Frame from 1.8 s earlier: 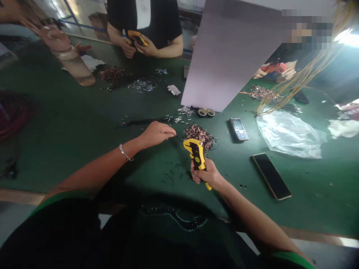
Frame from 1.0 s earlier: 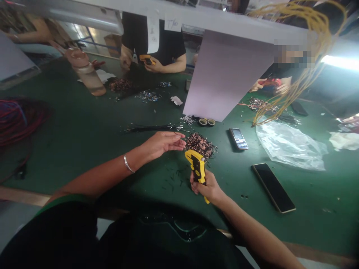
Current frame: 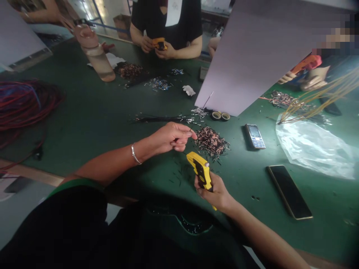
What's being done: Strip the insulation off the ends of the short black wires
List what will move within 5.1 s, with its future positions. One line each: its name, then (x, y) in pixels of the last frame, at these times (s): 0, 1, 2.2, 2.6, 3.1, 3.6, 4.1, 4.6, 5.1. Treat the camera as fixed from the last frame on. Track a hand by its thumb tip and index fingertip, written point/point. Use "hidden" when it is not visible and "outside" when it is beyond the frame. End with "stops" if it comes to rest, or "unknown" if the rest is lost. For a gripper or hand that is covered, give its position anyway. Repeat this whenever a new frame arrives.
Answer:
yellow and black wire stripper: (201, 173) (202, 171) (194, 172) (212, 168) (210, 165) (207, 167) (203, 172) (205, 170) (215, 161)
short black wire: (192, 127) (190, 125) (189, 125) (184, 118) (183, 116) (189, 121) (184, 124) (184, 121) (192, 149)
left hand: (194, 135)/(195, 139) (191, 132)/(193, 134) (187, 130)/(189, 131) (186, 122)/(189, 124) (186, 123)/(189, 125) (190, 128)/(194, 129) (188, 130)/(191, 131) (188, 127)/(189, 131) (195, 154)/(196, 155)
right hand: (200, 192)/(199, 188) (197, 190)/(197, 184) (195, 191)/(195, 188) (201, 181)/(202, 175) (202, 183)/(201, 172) (199, 186)/(195, 169) (200, 195)/(191, 178) (203, 194)/(192, 175) (208, 180)/(201, 166)

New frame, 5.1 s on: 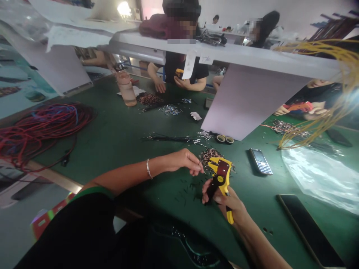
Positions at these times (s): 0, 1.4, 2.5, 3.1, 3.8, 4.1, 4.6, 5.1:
yellow and black wire stripper: (221, 181) (236, 176) (259, 175) (258, 173) (250, 175) (251, 177) (258, 173) (253, 172)
short black wire: (199, 167) (200, 191) hidden hidden hidden hidden (205, 176) (199, 173)
left hand: (202, 171)/(203, 173) (196, 194)/(206, 197) (193, 171)/(205, 161) (182, 172)/(192, 164) (200, 178)/(206, 165) (203, 184)/(208, 177) (208, 180)/(209, 179) (200, 175)/(202, 177)
right hand: (215, 199)/(208, 185) (229, 189)/(224, 179) (238, 187)/(235, 167) (239, 183)/(240, 167) (235, 191)/(231, 172) (238, 196)/(231, 174) (242, 188)/(242, 173) (239, 186)/(237, 169)

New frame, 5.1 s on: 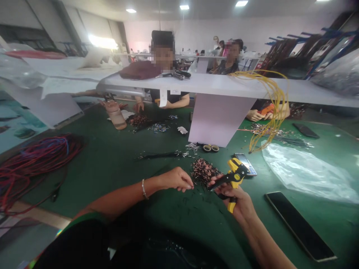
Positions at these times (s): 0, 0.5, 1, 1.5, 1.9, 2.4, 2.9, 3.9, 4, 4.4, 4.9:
yellow and black wire stripper: (235, 178) (235, 178) (228, 186) (212, 189) (211, 190) (212, 189) (208, 189) (212, 182) (211, 182) (208, 180) (207, 180)
short black wire: (190, 186) (198, 178) (184, 159) (181, 160) (182, 162) (181, 164) (178, 164) (168, 167) stops
left hand: (190, 188)/(193, 190) (203, 181)/(205, 181) (189, 163)/(189, 164) (187, 164)/(187, 165) (186, 166)/(188, 167) (187, 168)/(187, 168) (185, 168)/(185, 169) (188, 172)/(190, 173) (189, 172)/(191, 175) (192, 175)/(194, 176) (191, 177)/(195, 178)
right hand: (225, 193)/(222, 177) (223, 194)/(219, 178) (214, 198)/(210, 182) (206, 206)/(197, 187) (207, 210)/(196, 190) (208, 210)/(197, 190) (206, 212)/(196, 191) (207, 202)/(200, 184) (206, 201)/(199, 183) (202, 196)/(197, 181) (200, 192)/(197, 181)

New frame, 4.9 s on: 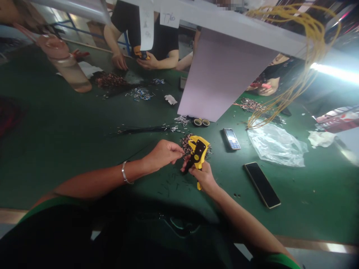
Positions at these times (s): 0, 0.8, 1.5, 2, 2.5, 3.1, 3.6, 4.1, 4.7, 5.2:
yellow and black wire stripper: (197, 158) (197, 157) (195, 158) (195, 158) (201, 159) (200, 170) (199, 171) (197, 170) (195, 168) (193, 165)
short black wire: (154, 148) (155, 150) (155, 151) (156, 151) (155, 141) (159, 142) (162, 144) (160, 144) (159, 143) (158, 143)
left hand: (181, 156)/(184, 156) (182, 157)/(185, 157) (181, 159)/(186, 159) (183, 158)/(185, 160) (176, 148)/(178, 150) (177, 151)/(178, 154) (177, 154)/(179, 155) (177, 153)/(178, 155) (177, 151)/(177, 152) (176, 149)/(176, 150)
right hand: (189, 170)/(186, 159) (184, 165)/(187, 161) (183, 164)/(187, 164) (182, 162)/(188, 165) (190, 169)/(191, 166) (192, 184)/(188, 177) (190, 185)/(188, 181) (188, 182)/(190, 179) (185, 179)/(190, 179) (185, 175)/(191, 175)

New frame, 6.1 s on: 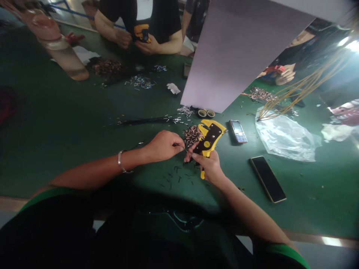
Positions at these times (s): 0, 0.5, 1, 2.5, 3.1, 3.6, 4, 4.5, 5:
yellow and black wire stripper: (207, 144) (211, 148) (204, 148) (195, 144) (190, 148) (190, 148) (189, 149) (195, 144) (211, 154)
short black wire: (158, 140) (155, 132) (153, 135) (157, 136) (158, 135) (159, 136) (160, 135) (161, 135) (160, 131)
left hand: (181, 147)/(184, 151) (179, 138)/(180, 143) (179, 139)/(182, 142) (186, 146)/(189, 151) (188, 149)/(185, 152) (185, 152)/(183, 157) (182, 153)/(177, 157) (185, 148)/(188, 151) (183, 141)/(182, 143)
right hand: (190, 153)/(193, 150) (194, 159)/(198, 153) (189, 162)/(190, 152) (191, 156)/(190, 146) (192, 157)/(194, 143) (192, 156)/(193, 149) (192, 157)/(192, 153) (191, 153)/(194, 155) (204, 169)/(199, 162)

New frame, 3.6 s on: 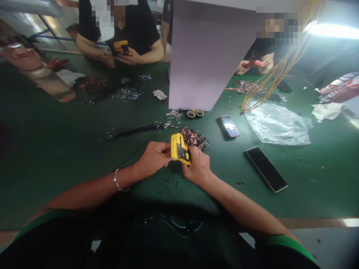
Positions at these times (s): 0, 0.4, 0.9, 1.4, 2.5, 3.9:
yellow and black wire stripper: (182, 152) (181, 152) (186, 147) (201, 155) (196, 163) (193, 163)
short black wire: (146, 145) (147, 144) (149, 143) (147, 140) (154, 145) (157, 145)
left hand: (175, 157)/(173, 162) (172, 158)/(168, 163) (175, 152)/(179, 155) (172, 146)/(171, 148) (171, 152)/(174, 153) (173, 149)/(174, 151)
right hand: (185, 159)/(184, 152) (185, 160)/(185, 156) (184, 156)/(187, 157) (195, 170)/(191, 165) (188, 179)/(188, 175) (183, 175)/(189, 174)

